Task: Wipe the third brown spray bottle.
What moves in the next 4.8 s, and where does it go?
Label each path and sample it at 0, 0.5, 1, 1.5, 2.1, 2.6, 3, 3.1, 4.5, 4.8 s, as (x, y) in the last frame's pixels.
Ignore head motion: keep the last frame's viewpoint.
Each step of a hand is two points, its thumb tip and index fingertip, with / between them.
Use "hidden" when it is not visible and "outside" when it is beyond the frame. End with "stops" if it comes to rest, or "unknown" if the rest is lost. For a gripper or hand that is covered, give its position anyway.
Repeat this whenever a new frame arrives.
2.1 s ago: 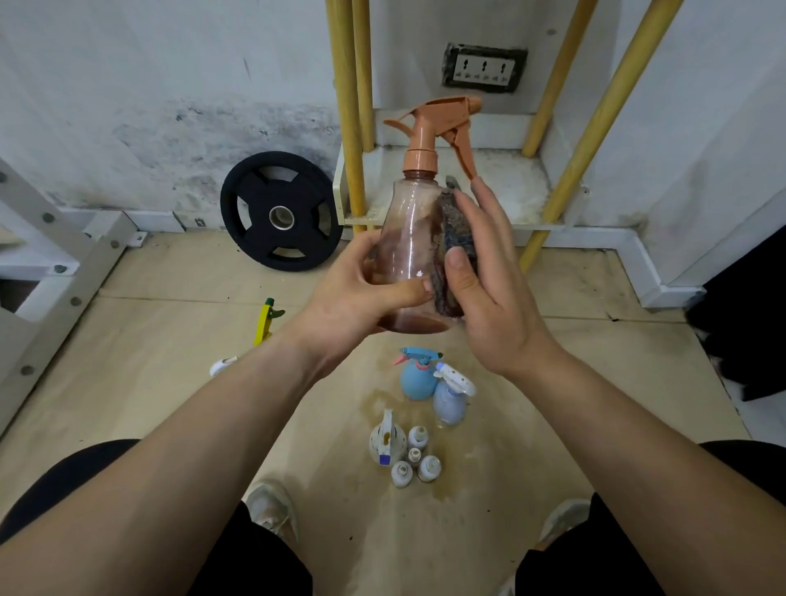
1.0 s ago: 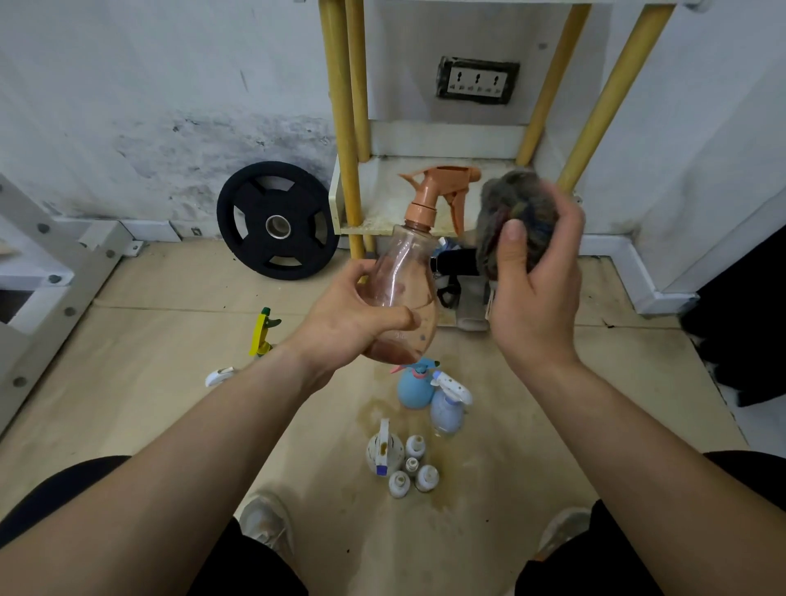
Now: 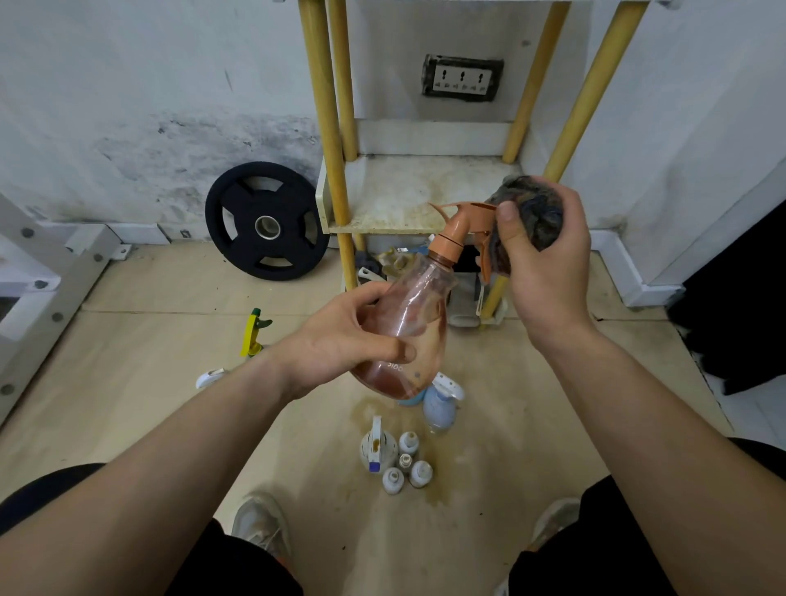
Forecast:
translucent brown spray bottle: (415, 307) (403, 294) (420, 283) (414, 289) (402, 296) (396, 312) (395, 313) (398, 312) (408, 303) (385, 303)
dark gray cleaning cloth: (529, 214) (471, 264) (456, 280) (448, 284) (467, 260) (460, 246) (460, 251) (462, 249) (444, 268) (419, 309)
left hand: (408, 360)/(417, 307) (410, 342)/(400, 292) (388, 285)/(407, 268) (401, 306)/(411, 290) (424, 338)/(400, 289) (400, 355)/(388, 284) (404, 352)/(389, 286) (403, 349)/(389, 288) (432, 339)/(418, 302) (421, 325)/(384, 279)
right hand: (502, 202)/(525, 183) (457, 246)/(452, 264) (415, 265)/(421, 258) (416, 270)/(407, 258) (468, 255)/(462, 233) (442, 255)/(457, 241) (443, 266)/(442, 245) (445, 260)/(445, 241) (444, 261)/(425, 270) (410, 283)/(392, 298)

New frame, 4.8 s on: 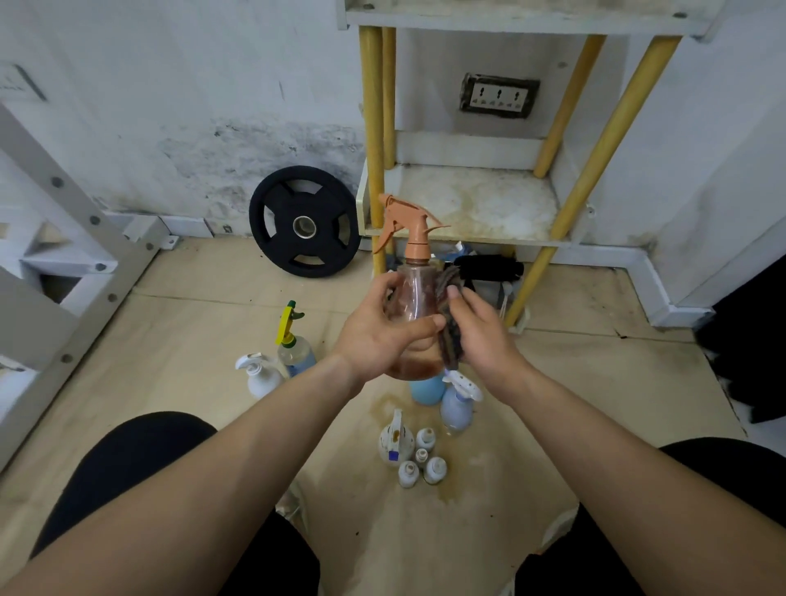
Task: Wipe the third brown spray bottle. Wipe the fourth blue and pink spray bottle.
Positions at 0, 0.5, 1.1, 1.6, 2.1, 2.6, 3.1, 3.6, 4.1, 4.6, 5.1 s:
translucent brown spray bottle: (415, 301) (373, 354) (294, 409) (258, 421) (263, 432) (278, 432) stops
blue and pink spray bottle: (427, 391) (427, 391) (427, 391) (427, 391) (427, 391) (427, 391) (427, 391) (427, 391) (433, 377) (430, 354) (439, 341)
dark gray cleaning cloth: (448, 307) (397, 325) (314, 374) (301, 396) (310, 404) (356, 389) (472, 424) (507, 392) (503, 366) (504, 327) (451, 288)
left hand: (451, 320)/(418, 278) (348, 346)/(355, 313) (275, 381)/(263, 374) (245, 407)/(243, 410) (243, 415)/(236, 405) (347, 386)/(346, 388) (437, 403)/(441, 403) (421, 368)/(415, 354) (425, 362)/(422, 359) (425, 334)/(416, 336) (419, 303)/(418, 297)
right hand: (442, 282)/(424, 296) (353, 338)/(362, 323) (297, 409)/(313, 387) (292, 417)/(300, 398) (295, 429)/(310, 406) (333, 424)/(349, 381) (472, 437)/(461, 407) (504, 404)/(504, 383) (495, 376)/(500, 360) (501, 334)/(503, 315) (456, 295)/(445, 270)

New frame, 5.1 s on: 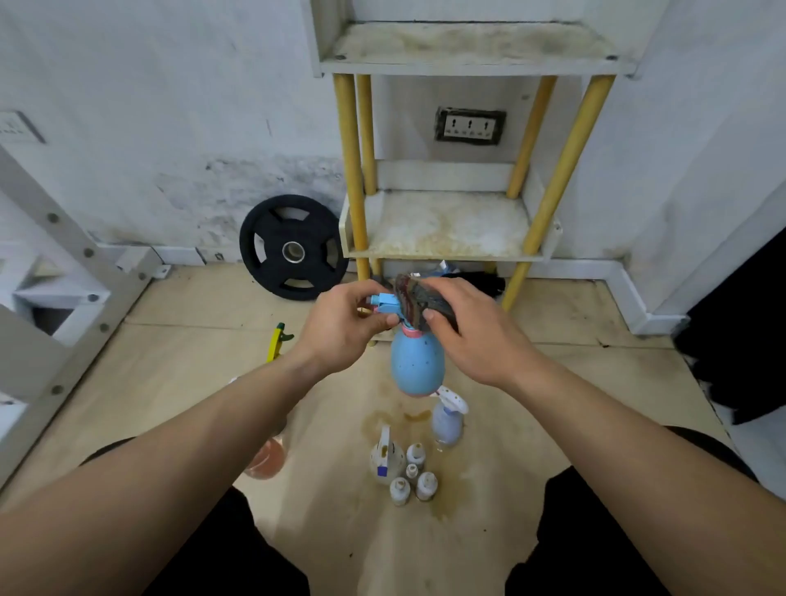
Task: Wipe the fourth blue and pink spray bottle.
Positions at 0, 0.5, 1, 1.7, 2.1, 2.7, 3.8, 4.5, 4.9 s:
blue and pink spray bottle: (415, 353) (394, 361) (396, 327) (395, 340) (375, 334) (411, 345) (407, 340) (417, 350) (427, 333)
dark gray cleaning cloth: (424, 302) (387, 305) (423, 274) (408, 314) (406, 335) (427, 305) (427, 315) (435, 309) (451, 290)
left hand: (397, 318)/(394, 312) (392, 321)/(381, 324) (386, 268)/(383, 278) (356, 273)/(376, 278) (340, 272)/(359, 272) (399, 307)/(416, 292) (390, 295)/(404, 276) (410, 310)/(404, 332) (429, 349)/(434, 327)
right hand: (428, 309)/(419, 286) (397, 311)/(387, 280) (424, 279)/(433, 251) (410, 316)/(403, 298) (407, 344)/(398, 329) (410, 289)/(415, 283) (410, 299)/(431, 282) (418, 282)/(432, 276) (438, 265)/(450, 263)

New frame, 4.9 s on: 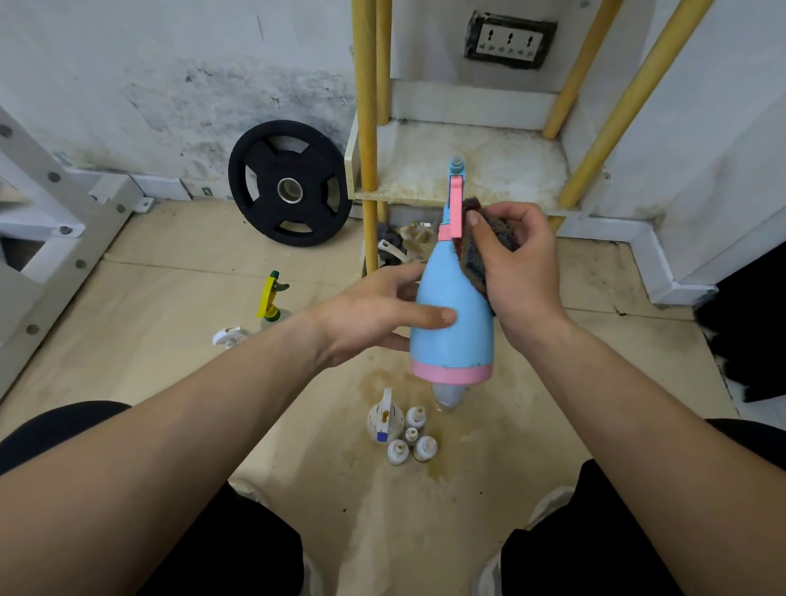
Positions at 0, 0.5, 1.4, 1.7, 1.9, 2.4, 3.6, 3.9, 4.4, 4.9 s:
blue and pink spray bottle: (452, 299) (395, 232) (395, 204) (426, 213) (409, 215) (416, 214) (445, 263) (409, 231) (418, 223) (414, 222)
dark gray cleaning cloth: (484, 246) (425, 247) (428, 257) (466, 264) (436, 277) (452, 259) (475, 247) (432, 267) (451, 256) (447, 234)
left hand: (454, 318)/(458, 291) (404, 236)/(407, 231) (402, 220)/(399, 189) (427, 235)/(422, 201) (418, 238)/(405, 225) (399, 223)/(414, 235) (451, 277)/(433, 253) (409, 242)/(396, 236) (402, 231)/(420, 247) (399, 230)/(405, 238)
right hand: (471, 214)/(486, 212) (429, 270)/(432, 227) (427, 270)/(435, 228) (473, 227)/(441, 240) (442, 252)/(417, 247) (459, 235)/(444, 213) (479, 217)/(451, 233) (426, 266)/(437, 231) (453, 232)/(452, 207) (450, 244)/(457, 204)

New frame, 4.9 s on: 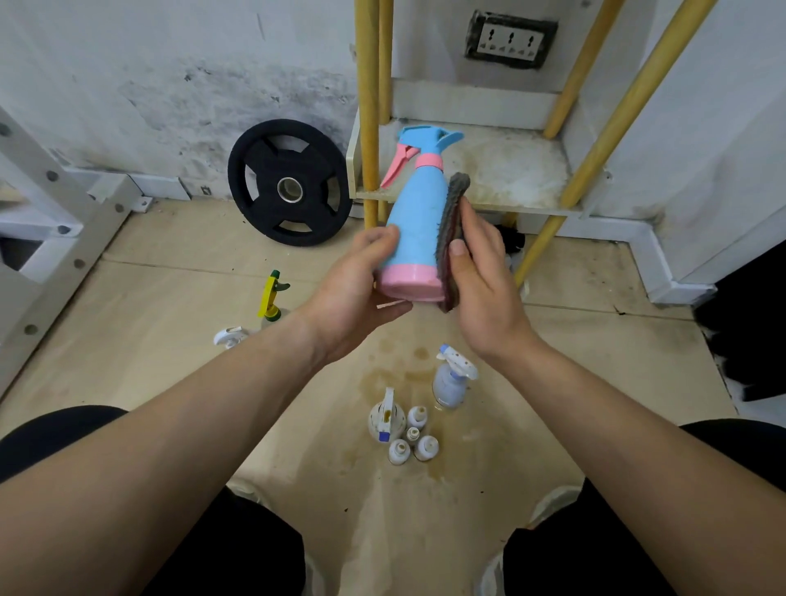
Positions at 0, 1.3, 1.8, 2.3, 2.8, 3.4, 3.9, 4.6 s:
blue and pink spray bottle: (418, 221) (419, 220) (429, 217) (402, 214) (419, 213) (415, 224) (420, 226) (427, 198)
dark gray cleaning cloth: (451, 234) (451, 235) (466, 247) (434, 214) (446, 223) (422, 207) (434, 203) (453, 267)
left hand: (403, 229)/(408, 237) (437, 251)/(404, 228) (405, 236)/(422, 243) (406, 237)/(403, 236) (420, 235)/(409, 230) (433, 300)/(421, 221) (440, 288)/(416, 218) (417, 273)/(406, 223)
right hand: (454, 243)/(460, 203) (451, 244)/(457, 205) (468, 240)/(460, 206) (432, 250)/(429, 200) (443, 245)/(442, 195) (431, 263)/(401, 232) (432, 255)/(409, 221) (456, 233)/(456, 198)

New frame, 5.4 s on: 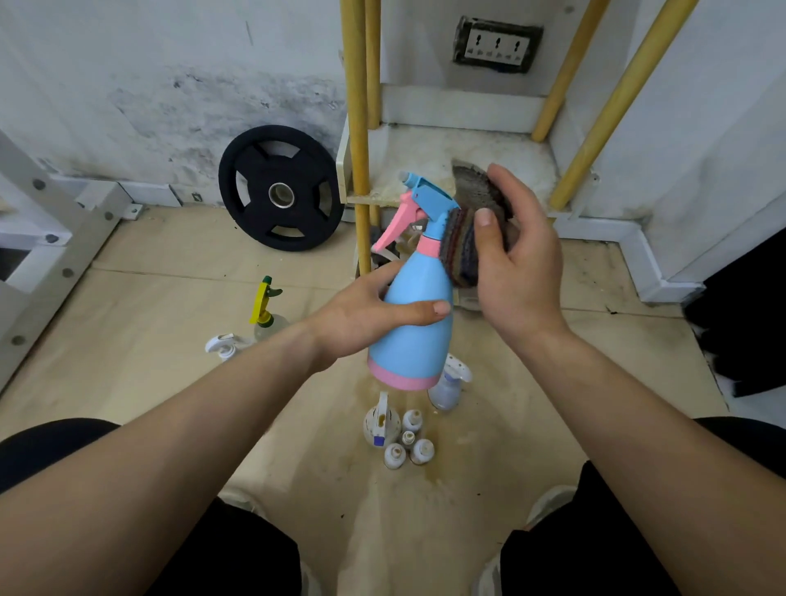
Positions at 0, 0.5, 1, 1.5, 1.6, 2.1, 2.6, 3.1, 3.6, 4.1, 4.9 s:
blue and pink spray bottle: (416, 299) (417, 317) (389, 276) (399, 271) (393, 275) (393, 284) (409, 275) (401, 260) (386, 225) (403, 253) (383, 211)
dark gray cleaning cloth: (473, 221) (472, 244) (434, 276) (445, 253) (443, 261) (439, 268) (455, 252) (425, 224) (422, 229) (430, 223) (435, 253)
left hand: (445, 304)/(443, 277) (452, 319)/(445, 296) (419, 250)/(403, 260) (427, 296)/(399, 266) (437, 299)/(382, 262) (433, 288)/(399, 256) (408, 316)/(425, 242) (414, 300)/(399, 210) (405, 280)/(398, 241) (430, 307)/(417, 242) (360, 230)/(361, 204)
right hand: (487, 210)/(494, 169) (469, 226)/(459, 194) (420, 284)/(421, 244) (434, 259)/(433, 227) (429, 265)/(427, 232) (425, 276)/(416, 246) (444, 256)/(436, 222) (437, 246)/(419, 215) (431, 258)/(420, 218) (437, 255)/(422, 217) (435, 269)/(432, 226)

